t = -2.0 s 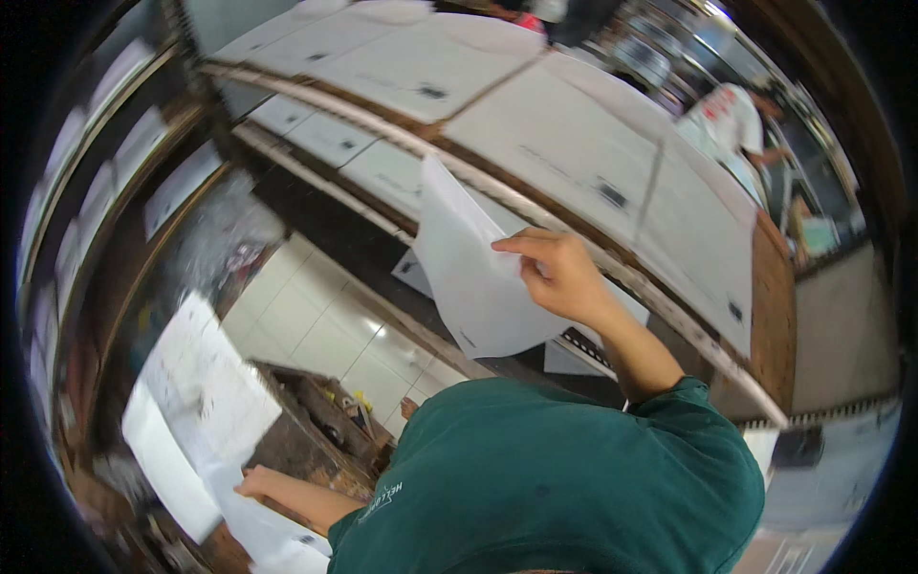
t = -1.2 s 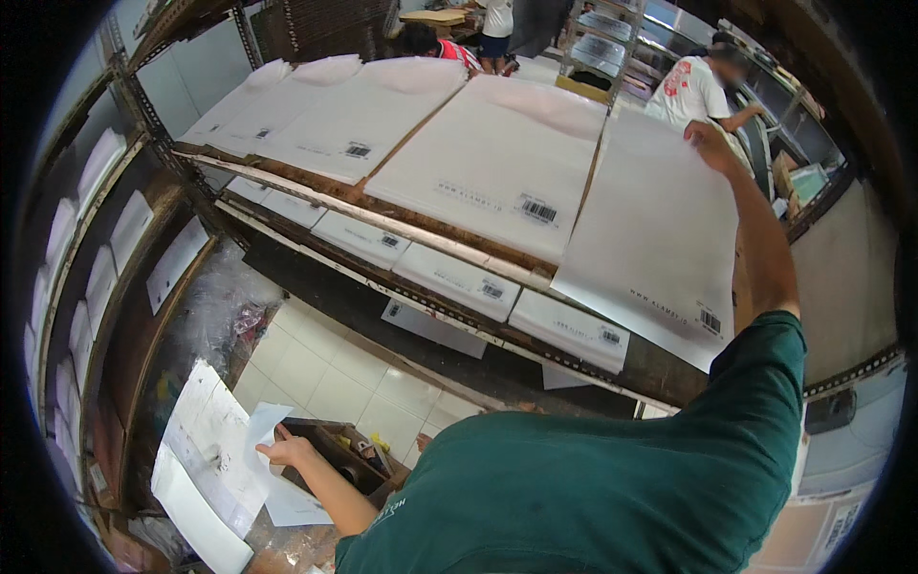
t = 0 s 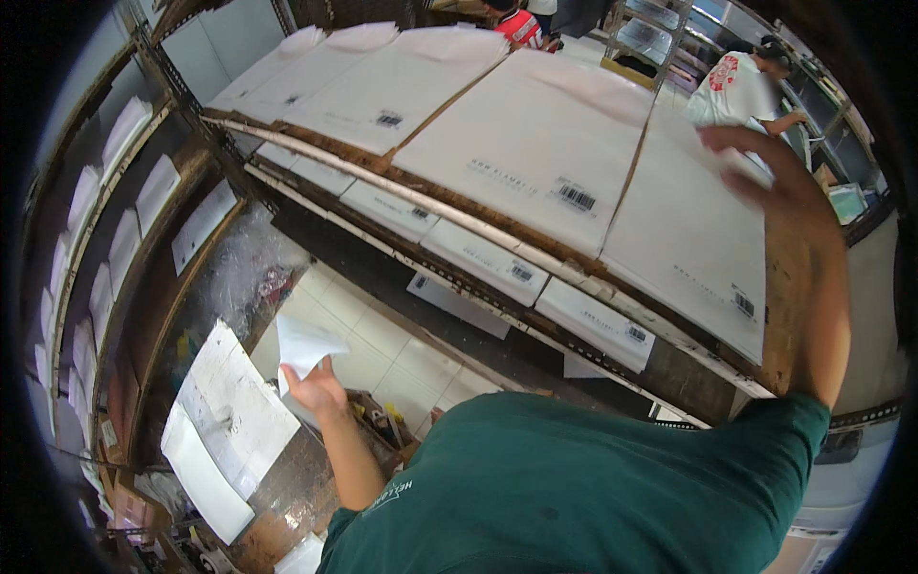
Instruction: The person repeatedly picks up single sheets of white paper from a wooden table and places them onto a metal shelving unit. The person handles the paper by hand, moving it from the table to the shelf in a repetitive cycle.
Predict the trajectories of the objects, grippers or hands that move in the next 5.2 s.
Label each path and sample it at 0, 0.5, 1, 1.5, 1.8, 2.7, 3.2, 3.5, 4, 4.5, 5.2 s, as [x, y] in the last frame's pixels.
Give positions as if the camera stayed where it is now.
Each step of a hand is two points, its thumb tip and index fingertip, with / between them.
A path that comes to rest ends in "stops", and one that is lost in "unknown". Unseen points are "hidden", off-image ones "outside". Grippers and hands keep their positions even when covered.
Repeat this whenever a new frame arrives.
white printed sheet: [306, 359] [360, 322] [371, 342] [389, 319] [411, 294] [620, 286] [593, 290] stops
white printed sheet: hidden hidden outside [243, 495] [268, 487] [281, 422] [303, 398] [313, 393] [326, 372] [362, 361] [372, 363]
left hand: [284, 360]/[295, 336] [325, 332]/[342, 312] [352, 378]/[381, 363] [288, 446]/[270, 462] [284, 441]/[272, 459] [298, 428]/[294, 432] [306, 409]/[305, 410] [309, 408]/[310, 408] [333, 389]/[332, 388] [422, 368]/[419, 364] [416, 381]/[401, 374]
right hand: [741, 191]/[722, 151] [476, 332]/[460, 349] [396, 325]/[386, 313] [446, 299]/[427, 286] [545, 274]/[535, 260] [703, 229]/[710, 224] [653, 242]/[677, 232] [635, 255]/[657, 249] [637, 249]/[659, 243] [420, 330]/[417, 340] [399, 330]/[396, 325]

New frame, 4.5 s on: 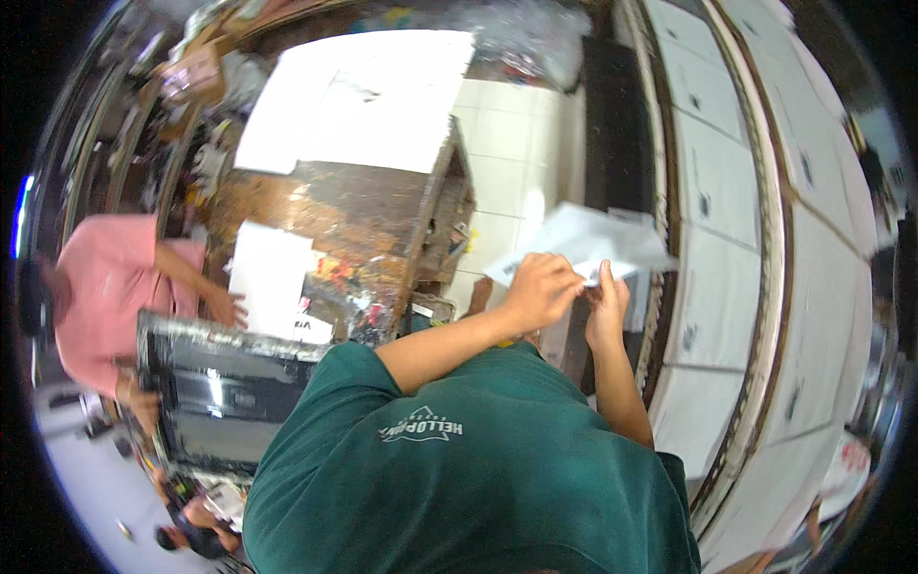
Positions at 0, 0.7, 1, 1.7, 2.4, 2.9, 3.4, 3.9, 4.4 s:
white printed sheet: [581, 244] [586, 265] [611, 282] [634, 321] [590, 301] [569, 295] [592, 259] [698, 321] [720, 317]
white printed sheet: hidden [265, 271] [265, 271] [265, 271] [265, 271] [265, 271] [311, 237] [337, 230] [438, 207]
left hand: [576, 290]/[578, 283] [553, 285]/[551, 264] [479, 266]/[471, 255] [454, 246]/[445, 239] [480, 292]/[472, 278] [443, 243]/[434, 234] [381, 208]/[357, 206] [394, 208]/[389, 209] [466, 216]/[465, 213]
right hand: [609, 264]/[593, 263] [589, 234]/[591, 228] [613, 277]/[615, 273] [626, 317]/[630, 313] [623, 299]/[621, 289] [628, 294]/[625, 282] [642, 295]/[636, 273] [773, 357]/[775, 347] [781, 348]/[783, 340]

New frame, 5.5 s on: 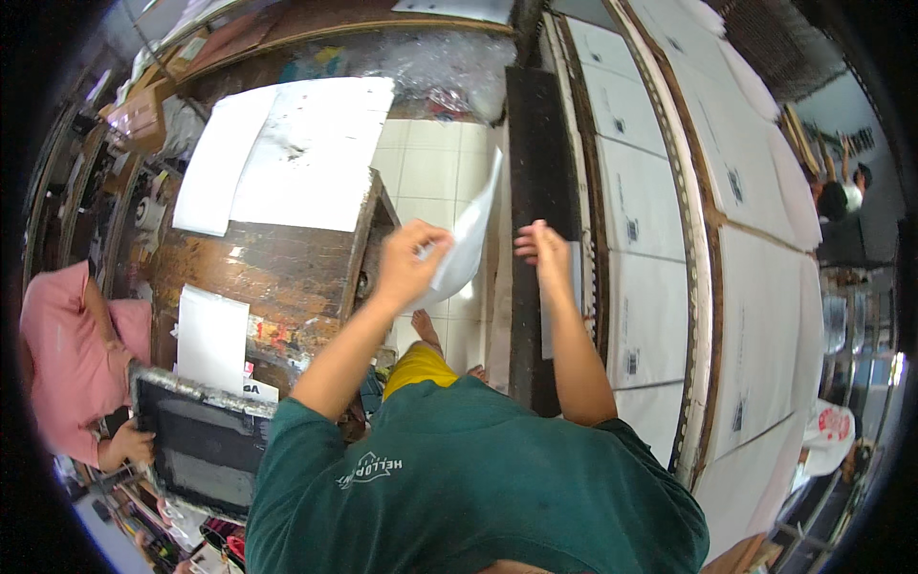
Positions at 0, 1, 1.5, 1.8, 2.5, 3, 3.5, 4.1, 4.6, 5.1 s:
white printed sheet: [463, 244] [476, 199] [523, 206] [525, 214] [527, 228] [512, 215] [504, 201] [579, 232] [563, 190] [637, 226]
white printed sheet: [211, 339] [211, 339] [211, 339] [211, 339] [211, 339] [211, 339] [211, 339] [211, 339] [249, 292] [258, 277]
left hand: [445, 241]/[446, 236] [362, 264]/[352, 254] [357, 271]/[344, 255] [356, 272]/[342, 256] [360, 274]/[344, 255] [360, 271]/[347, 256] [360, 272]/[348, 259] [377, 271]/[368, 261] [312, 291]/[295, 292] [293, 269]/[288, 266]
right hand: [545, 226]/[536, 233] [517, 203]/[515, 195] [543, 215]/[541, 206] [547, 245]/[544, 233] [553, 261]/[551, 250] [531, 238]/[527, 226] [556, 213]/[559, 212] [627, 246]/[636, 245] [600, 207]/[598, 200] [719, 248]/[731, 253]

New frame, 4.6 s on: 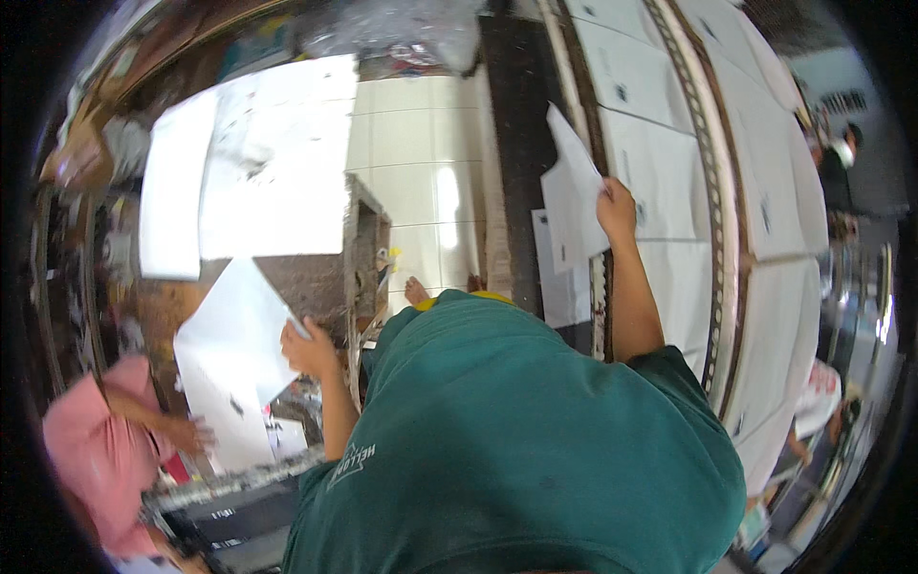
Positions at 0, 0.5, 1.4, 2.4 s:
white printed sheet: [574, 194] [637, 197] [648, 174] [648, 174]
white printed sheet: [241, 330] [247, 313] [301, 214] [413, 107]
left hand: [307, 320]/[289, 323] [285, 317]/[277, 312] [318, 216]/[314, 211] [471, 144]/[481, 122]
right hand: [605, 192]/[602, 183] [718, 216]/[730, 221] [665, 178]/[684, 178] [476, 95]/[475, 104]

